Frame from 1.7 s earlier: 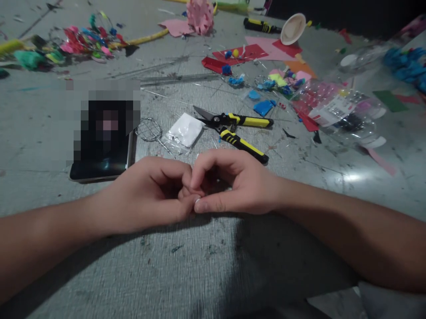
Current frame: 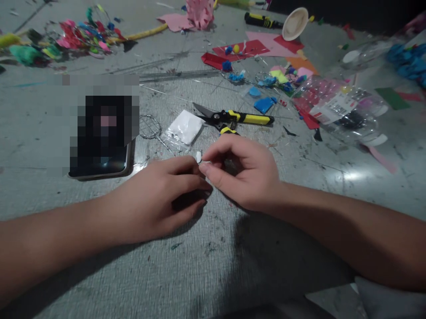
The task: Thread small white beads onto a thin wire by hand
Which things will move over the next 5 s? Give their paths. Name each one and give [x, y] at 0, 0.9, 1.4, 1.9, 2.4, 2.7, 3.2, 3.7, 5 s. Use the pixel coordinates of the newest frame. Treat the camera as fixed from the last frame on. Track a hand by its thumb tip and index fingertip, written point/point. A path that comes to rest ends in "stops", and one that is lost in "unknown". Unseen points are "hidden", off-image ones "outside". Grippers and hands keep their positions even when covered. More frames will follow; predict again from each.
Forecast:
small white clay bead: hidden [203, 177] [201, 185] [201, 185] [203, 185] [203, 182] [205, 188] [205, 194] [206, 195]
small oblong white clay bead: hidden [224, 191] [212, 194] [216, 195] [218, 195] [215, 197] [210, 198] stops
left hand: [203, 199]/[212, 191] [205, 183]/[202, 177] [207, 191]/[203, 186] [204, 190]/[200, 183] [205, 191]/[201, 185] [208, 189]/[205, 184] [210, 194]/[206, 190] [208, 203]/[207, 197] [208, 198]/[211, 197]
right hand: [201, 167]/[205, 166] [216, 195]/[227, 205] [209, 200]/[214, 201] [212, 201]/[214, 204] [212, 196]/[210, 199] [211, 196]/[212, 200] [204, 202]/[214, 206] [204, 201]/[217, 207] [198, 202]/[219, 208]

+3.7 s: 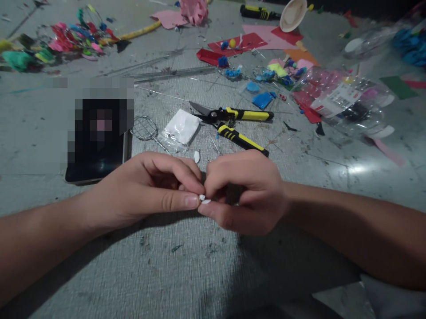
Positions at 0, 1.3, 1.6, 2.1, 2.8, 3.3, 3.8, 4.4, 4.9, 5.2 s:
small white clay bead: [202, 197] [203, 197] [200, 198] [200, 196] [201, 192] [200, 205] [201, 199] [199, 184] hidden hidden
left hand: [205, 206]/[203, 199] [205, 200]/[207, 200] [204, 200]/[207, 200] [204, 203]/[206, 199] [198, 197]/[208, 198] [203, 200]/[210, 201] [202, 205]/[209, 203] [204, 186]/[210, 192] [204, 172]/[204, 167] [202, 170]/[208, 166]
right hand: [200, 203]/[214, 209] [195, 205]/[218, 210] [192, 208]/[219, 207] [193, 203]/[217, 206] [191, 205]/[216, 206] [188, 226]/[216, 210] [190, 219]/[219, 208] [188, 202]/[219, 200] [189, 180]/[187, 165] [197, 167]/[190, 166]

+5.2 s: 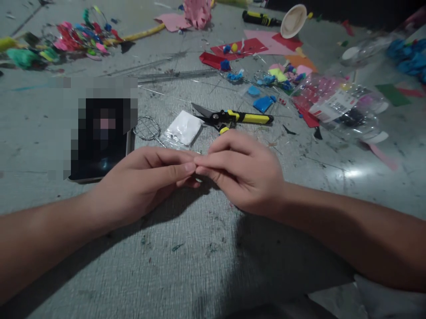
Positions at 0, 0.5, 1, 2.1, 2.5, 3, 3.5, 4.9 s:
small white clay bead: hidden hidden hidden hidden [197, 166] [195, 161] [196, 166] [203, 156]
left hand: [205, 170]/[211, 167] [197, 168]/[208, 154] [196, 174]/[204, 153] [201, 170]/[204, 174] [200, 171]/[201, 165] [196, 161]/[204, 155] [201, 172]/[208, 156] [196, 165]/[205, 158]
right hand: [200, 167]/[193, 166] [211, 148]/[203, 152] [211, 142]/[203, 142] [198, 172]/[207, 177] [203, 168]/[205, 169] [196, 163]/[198, 162] [202, 169]/[200, 169] [204, 157]/[198, 159]

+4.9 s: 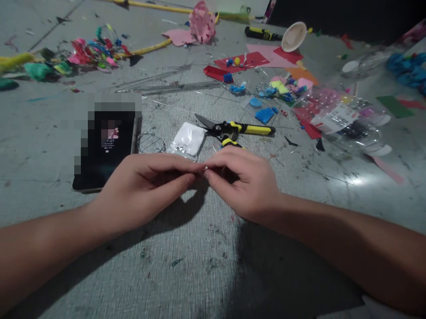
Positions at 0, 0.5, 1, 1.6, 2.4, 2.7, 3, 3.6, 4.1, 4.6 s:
small white clay bead: [206, 168] [198, 172] [199, 169] [200, 173] [198, 171] [197, 171] [201, 176] [193, 169] [191, 168] hidden
left hand: [199, 178]/[208, 171] [202, 174]/[201, 166] [199, 173]/[203, 163] [204, 179]/[206, 173] [204, 176]/[201, 180] [203, 175]/[202, 170] [206, 182]/[209, 178] [203, 175]/[201, 168] [202, 173]/[197, 171] [196, 168]/[202, 174]
right hand: [206, 170]/[201, 172] [205, 174]/[198, 174] [202, 172]/[205, 175] [205, 176]/[205, 184] [205, 178]/[203, 183] [202, 177]/[201, 179] [206, 178]/[207, 184] [204, 167]/[202, 170] [210, 162]/[210, 168] [196, 170]/[208, 169]

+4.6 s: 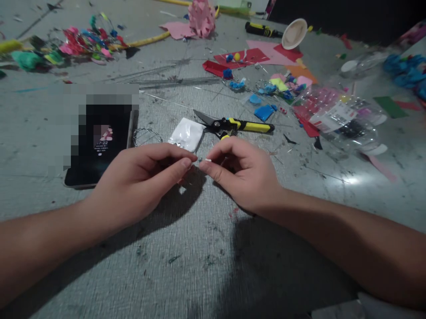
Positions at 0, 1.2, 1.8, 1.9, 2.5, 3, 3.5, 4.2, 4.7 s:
small white clay bead: hidden [185, 161] [186, 162] [187, 162] [197, 165] [194, 167] [199, 167] stops
left hand: [194, 164]/[200, 170] [192, 168]/[195, 165] [196, 166]/[198, 168] [196, 167]/[197, 168] [200, 167]/[202, 166] [200, 173]/[196, 161] [199, 169]/[201, 167] [197, 170]/[198, 163] [199, 169]/[201, 166]
right hand: [194, 167]/[206, 165] [198, 169]/[207, 173] [186, 209]/[208, 183] [186, 197]/[211, 182] [204, 169]/[196, 168] [201, 173]/[194, 174] [217, 154]/[222, 177] [204, 162]/[203, 166] [199, 168]/[196, 165]

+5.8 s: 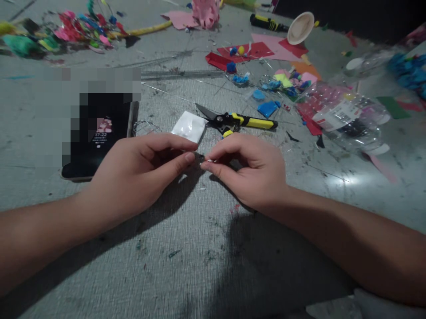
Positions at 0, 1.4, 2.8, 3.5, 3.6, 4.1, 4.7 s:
small white clay bead: hidden hidden [197, 183] [197, 185] [197, 188] [210, 181] [208, 167]
left hand: [196, 160]/[198, 151] [196, 163]/[194, 178] [197, 178]/[200, 193] [197, 181]/[189, 194] [196, 184]/[188, 197] [200, 181]/[193, 195] [194, 180]/[195, 180]
right hand: [201, 163]/[207, 166] [206, 167]/[199, 168] [201, 180]/[196, 182] [199, 184]/[199, 187] [199, 188]/[199, 189] [205, 188]/[202, 186] [210, 168]/[203, 172]

